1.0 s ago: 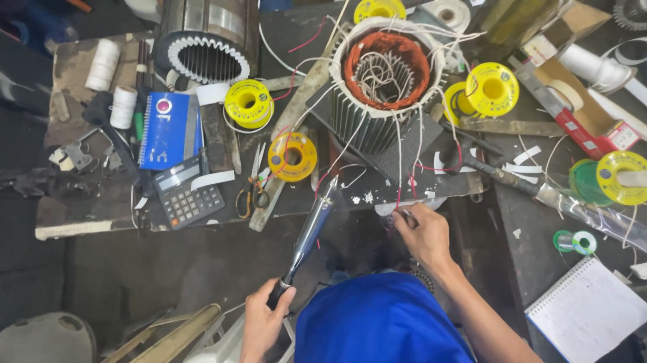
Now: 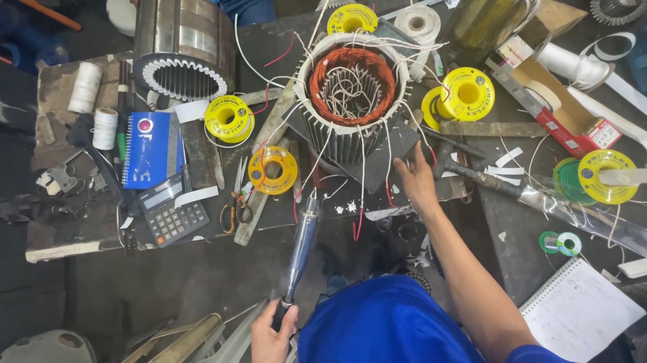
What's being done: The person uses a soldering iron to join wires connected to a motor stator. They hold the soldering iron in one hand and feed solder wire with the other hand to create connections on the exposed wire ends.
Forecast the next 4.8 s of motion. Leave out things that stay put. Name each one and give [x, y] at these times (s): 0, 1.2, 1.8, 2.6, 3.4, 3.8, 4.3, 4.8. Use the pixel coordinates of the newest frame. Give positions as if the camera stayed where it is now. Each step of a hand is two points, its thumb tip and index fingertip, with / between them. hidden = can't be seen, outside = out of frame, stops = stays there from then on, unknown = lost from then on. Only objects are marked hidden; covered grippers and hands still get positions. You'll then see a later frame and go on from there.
soldering iron with black handle: [300, 254] [307, 254] [325, 245] [341, 253] stops
red and white lead wire: [362, 207] [373, 202] [404, 192] [389, 206] [387, 205] [389, 206] stops
short piece of solder wire: hidden [397, 209] [427, 204] [420, 242] stops
left hand: [294, 307]/[295, 308] [297, 304]/[296, 304] [308, 293]/[306, 294] [320, 295]/[313, 300] [315, 292]/[311, 293] [315, 292]/[311, 291] stops
right hand: [397, 159]/[421, 139] [372, 208]/[366, 208] [408, 201]/[409, 200] [398, 240]/[399, 234] stops

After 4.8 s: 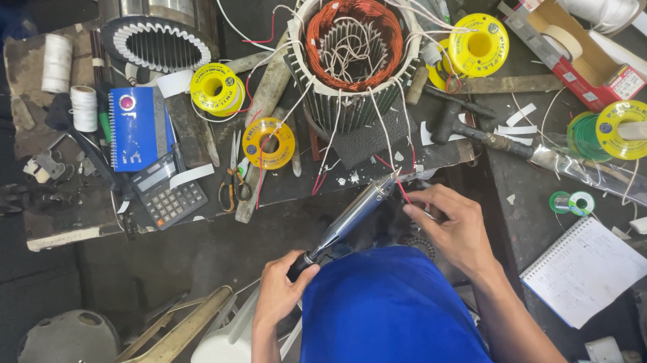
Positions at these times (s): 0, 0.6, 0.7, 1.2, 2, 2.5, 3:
soldering iron with black handle: [345, 223] [341, 223] [341, 224] [341, 226] [342, 223] [334, 221] [328, 220]
short piece of solder wire: [428, 207] [453, 170] [450, 175] [411, 176] [482, 248] [446, 231] [410, 215]
left hand: [319, 264]/[314, 262] [314, 264]/[308, 261] [313, 265]/[306, 262] [313, 267]/[305, 265] [310, 265]/[304, 263] [303, 264]/[296, 263] [297, 262]/[290, 262]
right hand: [405, 209]/[404, 199] [456, 182]/[442, 165] [459, 184]/[440, 164] [424, 190]/[417, 172] [483, 252]/[476, 253] [425, 219]/[424, 208] [393, 218]/[391, 211]

